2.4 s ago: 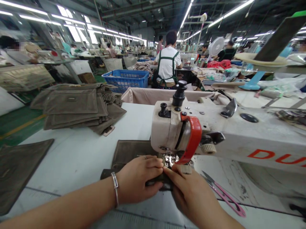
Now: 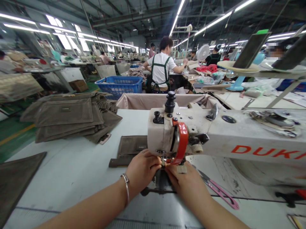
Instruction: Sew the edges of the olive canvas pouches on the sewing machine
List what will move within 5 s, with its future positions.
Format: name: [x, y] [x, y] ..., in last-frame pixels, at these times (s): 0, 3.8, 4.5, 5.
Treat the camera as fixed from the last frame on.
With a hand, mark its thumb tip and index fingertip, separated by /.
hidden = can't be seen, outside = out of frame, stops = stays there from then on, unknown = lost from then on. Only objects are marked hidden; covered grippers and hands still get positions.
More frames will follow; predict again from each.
olive canvas pouch: [15, 183] outside outside [129, 176]
left hand: [160, 164]/[162, 165] outside outside [151, 155]/[151, 152]
right hand: [170, 169]/[164, 167] outside outside [153, 183]/[146, 179]

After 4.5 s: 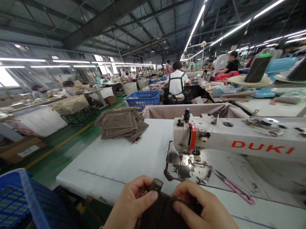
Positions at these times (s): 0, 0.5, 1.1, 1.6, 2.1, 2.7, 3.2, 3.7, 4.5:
olive canvas pouch: [162, 211] [157, 168] [160, 167] [161, 164] [162, 164] [161, 163] [163, 164] [164, 163] [162, 157]
left hand: [158, 194]/[158, 192] [173, 154]/[173, 152] [179, 166]/[184, 164] [175, 164]/[183, 165] [177, 164]/[184, 164] [178, 163]/[184, 164] [178, 190]/[184, 169] [172, 168]/[182, 163] [178, 173]/[186, 171]
right hand: [181, 206]/[176, 201] [176, 175]/[170, 171] [185, 180]/[179, 171] [184, 179]/[179, 171] [185, 183]/[179, 172] [187, 182]/[179, 170] [214, 179]/[197, 171] [189, 182]/[184, 178] [189, 186]/[183, 182]

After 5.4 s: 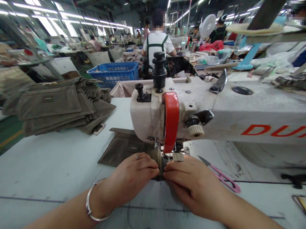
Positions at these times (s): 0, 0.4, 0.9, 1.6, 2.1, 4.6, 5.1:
olive canvas pouch: [131, 151] [132, 149] [132, 136] [127, 142] [137, 190] [137, 191] [139, 171]
left hand: [155, 174]/[162, 176] [155, 172]/[160, 172] [157, 153]/[159, 155] [154, 150]/[158, 151] [155, 162]/[163, 161] [149, 209]/[165, 194] [156, 222]/[164, 213]
right hand: [173, 184]/[163, 183] [171, 183]/[156, 175] [169, 169]/[160, 160] [169, 170]/[160, 160] [171, 173]/[159, 163] unknown

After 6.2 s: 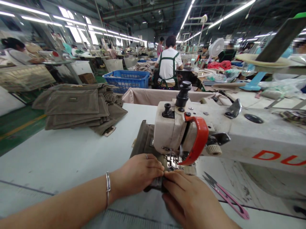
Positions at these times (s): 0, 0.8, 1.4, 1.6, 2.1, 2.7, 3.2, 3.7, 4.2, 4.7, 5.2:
olive canvas pouch: [149, 151] [148, 137] [148, 137] [147, 137] [134, 182] [135, 185] [137, 168] [139, 155] [142, 151] [138, 153] [141, 148]
left hand: [159, 176]/[167, 175] [161, 158]/[164, 158] [161, 158]/[165, 160] [157, 155]/[161, 158] [157, 205]/[168, 188] [161, 216]/[169, 200] [161, 194]/[170, 183] [161, 175]/[167, 167] [162, 174]/[166, 173] [165, 172]/[168, 173] [164, 163]/[167, 164]
right hand: [168, 192]/[161, 184] [170, 183]/[161, 176] [169, 185]/[162, 179] [170, 186]/[162, 180] [175, 191]/[165, 189] [177, 193]/[164, 187] [177, 187]/[164, 177] [179, 181]/[169, 167] [178, 176]/[176, 179] [173, 178]/[167, 175] [174, 170]/[168, 167]

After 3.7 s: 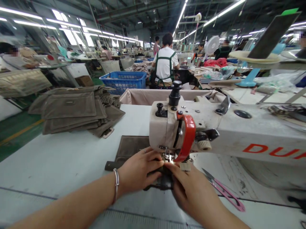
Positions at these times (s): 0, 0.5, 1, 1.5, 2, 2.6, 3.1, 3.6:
olive canvas pouch: [138, 155] [141, 151] [137, 153] [140, 148] [140, 147] [141, 148] [134, 167] [128, 166]
left hand: [160, 174]/[166, 166] [161, 173]/[164, 171] [164, 170]/[166, 171] [162, 162]/[166, 162] [162, 160]/[165, 161] [162, 162]/[165, 163] [154, 228]/[153, 181] [145, 186]/[155, 172]
right hand: [178, 178]/[167, 166] [176, 173]/[175, 177] [172, 176]/[166, 173] [173, 168]/[166, 165] [173, 166]/[166, 161] [172, 167]/[165, 164] [179, 167]/[171, 164] [166, 180]/[156, 178]

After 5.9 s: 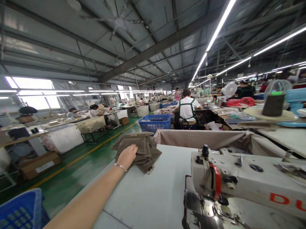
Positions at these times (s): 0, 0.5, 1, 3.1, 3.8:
olive canvas pouch: [133, 151] [147, 192] outside [179, 209] [177, 208]
olive canvas pouch: hidden [142, 163] [149, 203] hidden hidden
left hand: [140, 153]/[140, 148] [161, 209]/[157, 198] [174, 223]/[175, 224] unknown

